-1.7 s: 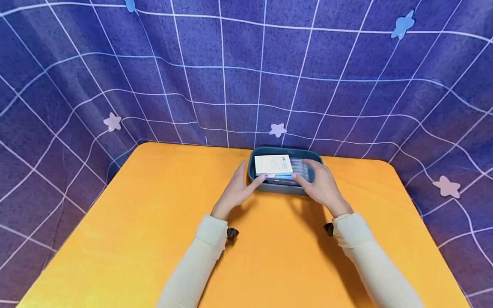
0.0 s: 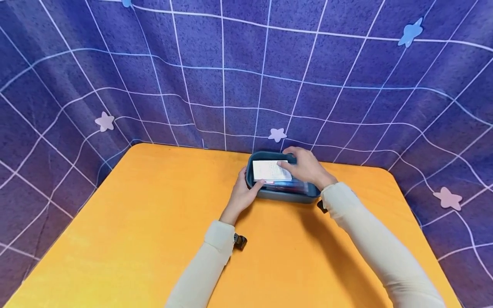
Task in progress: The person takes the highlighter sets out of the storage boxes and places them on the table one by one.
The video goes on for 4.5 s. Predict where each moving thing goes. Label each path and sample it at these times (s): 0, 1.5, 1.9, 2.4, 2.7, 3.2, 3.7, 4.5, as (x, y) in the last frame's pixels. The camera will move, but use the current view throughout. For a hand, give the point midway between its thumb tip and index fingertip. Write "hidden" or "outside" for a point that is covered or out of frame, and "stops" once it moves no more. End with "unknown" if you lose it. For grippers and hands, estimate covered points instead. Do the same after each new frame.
white notepad with barcode: (272, 170) (272, 171) (271, 173) (271, 177) (272, 180) (272, 180) (273, 181) (277, 178)
right hand: (275, 157) (265, 159) (262, 165) (263, 172) (263, 175) (263, 176) (266, 179) (272, 175)

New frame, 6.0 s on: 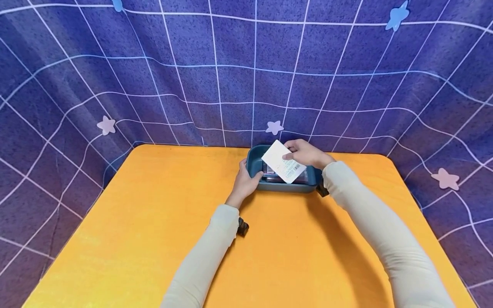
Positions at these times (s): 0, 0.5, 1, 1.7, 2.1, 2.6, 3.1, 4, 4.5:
white notepad with barcode: (283, 162) (287, 159) (289, 160) (290, 161) (290, 165) (292, 167) (293, 171) (289, 171) (286, 176)
right hand: (277, 157) (280, 154) (283, 155) (285, 156) (284, 159) (286, 160) (288, 163) (287, 165) (285, 169)

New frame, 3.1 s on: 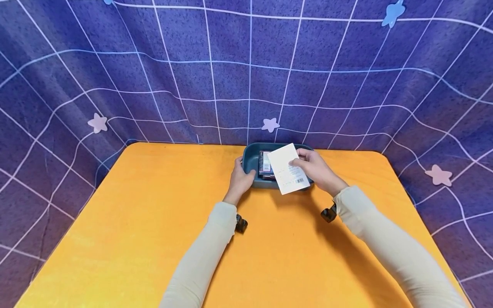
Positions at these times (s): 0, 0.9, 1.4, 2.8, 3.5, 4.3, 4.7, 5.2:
white notepad with barcode: (289, 169) (285, 169) (283, 174) (273, 194) (267, 203) (263, 207) stops
right hand: (284, 160) (283, 162) (281, 167) (270, 185) (265, 194) (262, 198) stops

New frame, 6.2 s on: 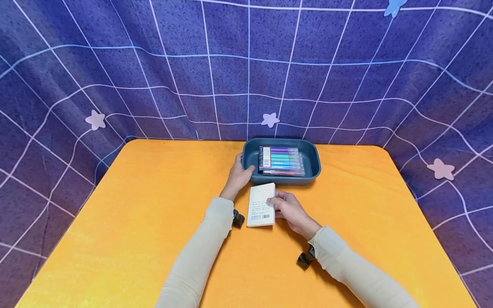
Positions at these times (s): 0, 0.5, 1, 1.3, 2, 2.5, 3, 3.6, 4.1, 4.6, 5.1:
right hand: (262, 198) (261, 198) (265, 199) (267, 197) (268, 201) (269, 200) (271, 198) (273, 195) (276, 187) (278, 172) (280, 162)

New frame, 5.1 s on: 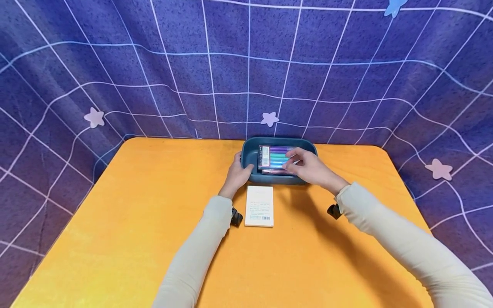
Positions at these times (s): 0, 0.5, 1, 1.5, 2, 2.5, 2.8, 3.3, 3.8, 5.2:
right hand: (279, 161) (281, 154) (282, 147) (277, 145) (274, 143) (273, 145) (272, 147) (271, 150) (271, 156) (270, 162)

